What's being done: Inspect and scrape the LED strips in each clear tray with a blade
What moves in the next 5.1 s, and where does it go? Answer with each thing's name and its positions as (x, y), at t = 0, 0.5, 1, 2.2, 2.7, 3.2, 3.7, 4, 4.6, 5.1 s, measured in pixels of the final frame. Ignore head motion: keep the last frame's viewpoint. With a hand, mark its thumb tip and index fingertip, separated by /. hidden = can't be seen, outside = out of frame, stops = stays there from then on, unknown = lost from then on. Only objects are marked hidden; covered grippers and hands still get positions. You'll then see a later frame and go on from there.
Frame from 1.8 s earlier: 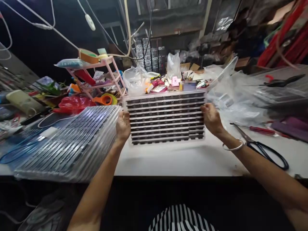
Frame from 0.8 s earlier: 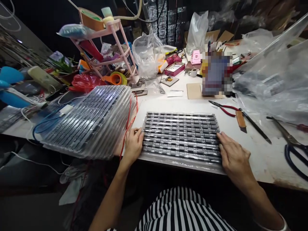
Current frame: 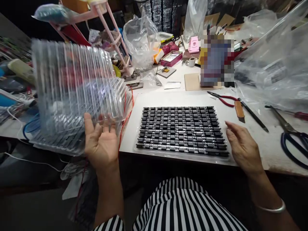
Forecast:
clear ribbed plastic tray lid: (77, 89) (96, 105) stops
small black component: hidden hidden hidden (178, 122) (177, 114) (175, 116) (183, 150) (184, 154) (188, 159) (190, 166)
red-handled screwdriver: (295, 115) (295, 115) (295, 115) (295, 115) outside outside (203, 154) (202, 155) (206, 160) (204, 168)
left hand: (100, 127)/(88, 109) (134, 137)/(137, 130) (138, 136)/(136, 125) (178, 120)/(179, 121) (181, 118)/(176, 113) (177, 115)/(173, 112) (184, 150)/(189, 146) (185, 154)/(191, 150) (189, 161)/(192, 155) (190, 166)/(192, 163)
right hand: (226, 132)/(224, 122) (226, 137)/(222, 127) (219, 139)/(219, 126) (256, 122)/(247, 119) (301, 113)/(295, 114) outside (214, 157)/(212, 157) (213, 157)/(211, 157) (215, 161)/(214, 161) (212, 171)/(214, 179)

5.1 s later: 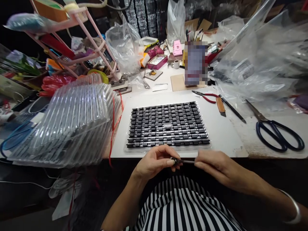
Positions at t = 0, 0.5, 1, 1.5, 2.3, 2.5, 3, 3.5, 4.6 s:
small black component: (176, 161) (176, 155) (179, 160) (183, 166) (187, 174) (187, 174) (185, 172) stops
red-handled screwdriver: (193, 162) (191, 160) (201, 162) (203, 166) (198, 173) (197, 176) (194, 173) (192, 170) (207, 168)
left hand: (176, 162)/(177, 158) (177, 154)/(179, 153) (179, 160)/(182, 157) (182, 166)/(183, 163) (186, 176)/(188, 173) (185, 175)/(187, 172) (184, 171)/(186, 169) stops
right hand: (197, 163)/(200, 171) (199, 164)/(187, 159) (204, 160)/(203, 162) (209, 163)/(203, 165) (205, 170)/(206, 178) (202, 174)/(202, 179) (198, 172)/(198, 176) (198, 170)/(199, 176) (197, 169)/(194, 175)

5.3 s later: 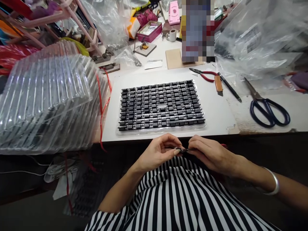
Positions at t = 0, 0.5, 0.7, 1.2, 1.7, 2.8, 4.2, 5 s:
small black component: (182, 150) (182, 151) (185, 155) (181, 152) (183, 154) (181, 156) (180, 161) (183, 159)
red-handled screwdriver: (205, 148) (209, 145) (206, 153) (214, 144) (211, 149) (199, 155) (199, 154) (196, 159)
left hand: (182, 151)/(181, 145) (183, 152)/(183, 149) (185, 154)/(185, 152) (180, 151)/(181, 150) (182, 153)/(182, 151) (182, 157)/(183, 154) (182, 163)/(178, 159) (185, 162)/(183, 155)
right hand: (191, 151)/(190, 155) (193, 149)/(193, 156) (191, 152)/(197, 161) (190, 152)/(188, 154) (191, 152)/(191, 157) (190, 157)/(184, 155) (191, 159)/(188, 159) (188, 162)/(188, 166)

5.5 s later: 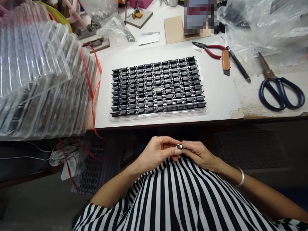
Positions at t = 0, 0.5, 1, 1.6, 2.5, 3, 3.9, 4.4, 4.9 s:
small black component: (179, 147) (178, 146) (174, 149) (161, 102) (158, 62) (162, 66) (163, 70) (165, 72) (171, 71)
red-handled screwdriver: (189, 146) (185, 147) (182, 148) (178, 104) (179, 65) (201, 59) (214, 50) stops
left hand: (184, 150)/(185, 146) (181, 149)/(184, 144) (177, 148)/(176, 147) (162, 94)/(168, 95) (159, 60)/(165, 60) (163, 63)/(166, 64) (165, 66)/(172, 66) (167, 67)/(174, 67) (171, 73)/(171, 71)
right hand: (181, 150)/(179, 155) (185, 148)/(179, 148) (180, 150)/(182, 156) (184, 109)/(174, 117) (185, 67)/(181, 71) (198, 61)/(201, 67) (173, 69)/(170, 70) (174, 69)/(170, 75) (181, 67)/(176, 70)

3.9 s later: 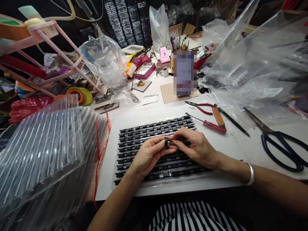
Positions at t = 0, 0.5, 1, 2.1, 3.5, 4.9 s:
small black component: (167, 142) (169, 144) (174, 140) (174, 143) (175, 141) (171, 144)
left hand: (168, 141)/(174, 138) (170, 141)/(176, 138) (175, 145)/(174, 137) (179, 150)/(175, 141) (175, 145)/(175, 140) (173, 142)/(172, 151)
right hand: (175, 140)/(173, 141) (176, 141)/(173, 143) (182, 136)/(179, 139) (178, 142)/(177, 145) (177, 139)/(176, 145) (178, 144)/(172, 144)

